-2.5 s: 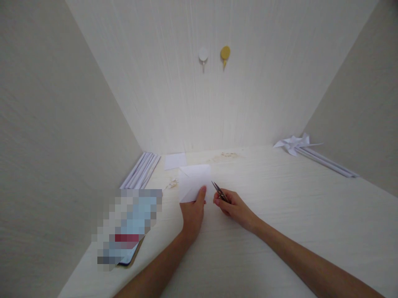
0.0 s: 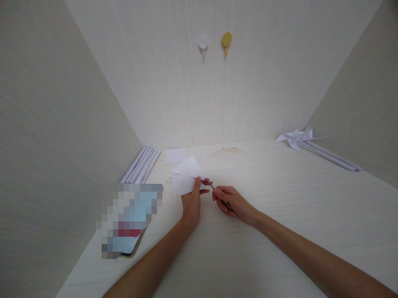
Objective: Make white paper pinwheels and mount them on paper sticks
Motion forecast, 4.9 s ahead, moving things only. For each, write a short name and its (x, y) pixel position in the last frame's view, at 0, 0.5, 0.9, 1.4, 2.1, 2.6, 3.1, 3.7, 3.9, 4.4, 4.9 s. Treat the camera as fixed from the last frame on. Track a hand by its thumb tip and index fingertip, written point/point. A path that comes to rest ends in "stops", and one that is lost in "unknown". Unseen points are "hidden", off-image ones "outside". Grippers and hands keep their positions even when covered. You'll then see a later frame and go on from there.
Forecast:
white paper square with diagonal slits: (188, 175) (189, 176) (186, 176) (207, 176) (206, 177) (194, 174) (203, 174) (204, 175) (204, 175) (205, 175) (190, 175)
metal thread snips: (219, 195) (219, 195) (218, 191) (229, 182) (232, 181) (226, 184) (229, 182) (228, 181) (228, 182) (228, 181) (221, 193)
left hand: (201, 177)/(203, 180) (201, 177)/(205, 180) (199, 176)/(200, 177) (204, 178)/(205, 178) (214, 183)/(211, 181) (203, 178)/(198, 175) (211, 180)/(206, 180) (213, 182)/(209, 180) (212, 181)/(208, 179) (214, 182)/(211, 184) (201, 176)/(200, 178)
right hand: (213, 189)/(215, 200) (213, 190)/(217, 200) (214, 188)/(218, 198) (213, 191)/(226, 196) (216, 186)/(223, 190) (214, 191)/(215, 195) (213, 191)/(218, 192) (215, 186)/(222, 193) (213, 188)/(222, 194) (215, 187)/(222, 194) (218, 182)/(215, 195)

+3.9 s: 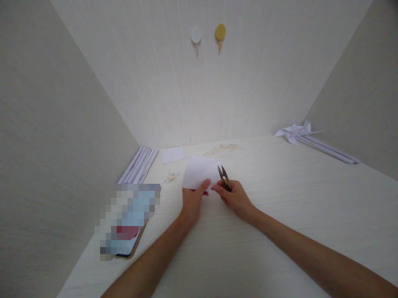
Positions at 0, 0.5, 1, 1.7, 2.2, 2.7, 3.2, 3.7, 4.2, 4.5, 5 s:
white paper square with diagonal slits: (201, 173) (202, 174) (187, 174) (187, 174) (188, 173) (188, 174) (185, 174) (202, 173) (207, 174) (208, 181) (205, 173)
metal thread snips: (225, 180) (226, 179) (218, 191) (213, 192) (213, 191) (214, 192) (213, 190) (227, 182) (237, 179) (240, 178) (226, 182)
left hand: (210, 180)/(206, 177) (212, 180)/(209, 182) (198, 174)/(197, 176) (199, 175)/(198, 175) (199, 175)/(199, 176) (200, 175)/(199, 176) (197, 175)/(196, 175) (211, 181)/(207, 186) (206, 178)/(205, 181) (216, 187)/(213, 182) (212, 182)/(209, 187)
right hand: (211, 187)/(219, 192) (212, 185)/(219, 191) (215, 181)/(213, 193) (210, 186)/(214, 201) (210, 187)/(215, 201) (209, 187)/(215, 201) (209, 188)/(215, 202) (208, 190)/(217, 191) (220, 181)/(226, 184) (224, 177)/(231, 186) (212, 188)/(218, 194)

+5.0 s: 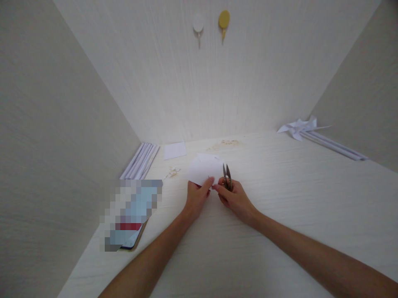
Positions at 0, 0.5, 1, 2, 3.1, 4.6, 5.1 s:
white paper square with diagonal slits: (206, 169) (195, 169) (202, 169) (204, 173) (187, 170) (197, 170) (206, 169)
metal thread snips: (228, 178) (229, 176) (231, 177) (230, 177) (214, 188) (229, 175) (235, 173)
left hand: (214, 177)/(211, 183) (207, 174)/(203, 177) (213, 177)/(211, 185) (215, 178)/(212, 182) (198, 170)/(198, 171) (207, 173)/(205, 173) (206, 173)/(204, 175)
right hand: (213, 184)/(219, 190) (213, 183)/(215, 186) (212, 183)/(217, 188) (216, 182)/(222, 186) (212, 182)/(213, 197) (213, 182)/(215, 183) (220, 178)/(226, 180)

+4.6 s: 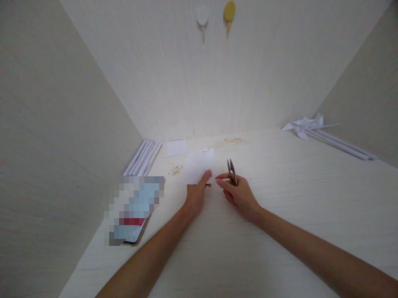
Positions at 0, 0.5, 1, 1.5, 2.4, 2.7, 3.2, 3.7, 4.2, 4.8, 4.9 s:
white paper square with diagonal slits: (200, 167) (209, 166) (210, 166) (216, 171) (201, 167) (198, 166) (202, 166) (205, 166) stops
metal thread snips: (232, 173) (239, 171) (237, 171) (243, 170) (229, 176) (231, 174) stops
left hand: (210, 171)/(208, 170) (209, 170)/(207, 172) (211, 170)/(209, 174) (223, 180)/(218, 184) (210, 171)/(205, 170) (208, 169)/(201, 167) (213, 172)/(208, 172) (216, 174)/(211, 174) stops
right hand: (216, 180)/(218, 180) (224, 176)/(229, 178) (220, 176)/(227, 177) (229, 169)/(239, 179) (214, 183)/(216, 186) (216, 180)/(215, 183) (214, 184)/(218, 186) (215, 181)/(222, 184) stops

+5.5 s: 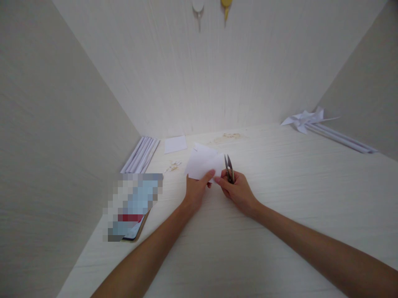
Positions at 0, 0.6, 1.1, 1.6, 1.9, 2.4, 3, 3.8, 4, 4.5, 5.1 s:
white paper square with diagonal slits: (204, 162) (204, 162) (196, 162) (184, 163) (187, 163) (188, 162) (188, 162) (188, 163) (188, 163) (188, 163) (197, 163)
metal thread snips: (229, 169) (230, 170) (229, 168) (216, 184) (216, 183) (216, 183) (216, 183) (228, 156) (224, 152) (219, 153) (224, 154)
left hand: (215, 170)/(211, 171) (215, 170)/(210, 170) (207, 166)/(203, 165) (198, 163)/(195, 163) (200, 163)/(199, 164) (201, 163)/(200, 163) (201, 163)/(200, 163) (199, 163)/(200, 164) (199, 164)/(199, 165) (199, 163)/(200, 166) (205, 167)/(202, 166)
right hand: (214, 177)/(222, 180) (214, 178)/(222, 181) (217, 173)/(219, 178) (210, 181)/(210, 189) (211, 181)/(211, 188) (211, 180)/(212, 188) (212, 180)/(214, 189) (223, 161)/(224, 160) (222, 154)/(222, 158) (225, 155)/(220, 154) (216, 169)/(214, 176)

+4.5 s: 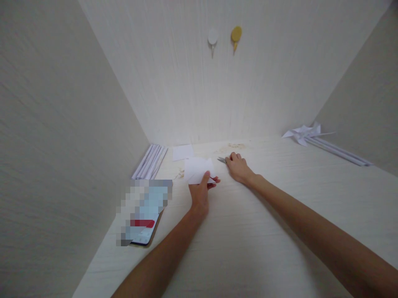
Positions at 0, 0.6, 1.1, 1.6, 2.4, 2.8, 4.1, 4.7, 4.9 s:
white paper square with diagonal slits: (200, 171) (208, 171) (214, 170) (214, 172) (210, 172) (201, 169) (217, 172) (217, 171) (212, 170)
left hand: (210, 171)/(210, 173) (216, 175)/(212, 174) (223, 178)/(220, 177) (223, 178)/(219, 178) (220, 176)/(216, 176) (213, 171)/(206, 170) (222, 176)/(220, 177) (222, 177)/(219, 174) (218, 174)/(214, 171)
right hand: (231, 164)/(226, 163) (227, 177)/(224, 183) (224, 185)/(229, 189) (224, 186)/(228, 192) (223, 187)/(226, 188) (226, 184)/(226, 184) (224, 186)/(226, 193) stops

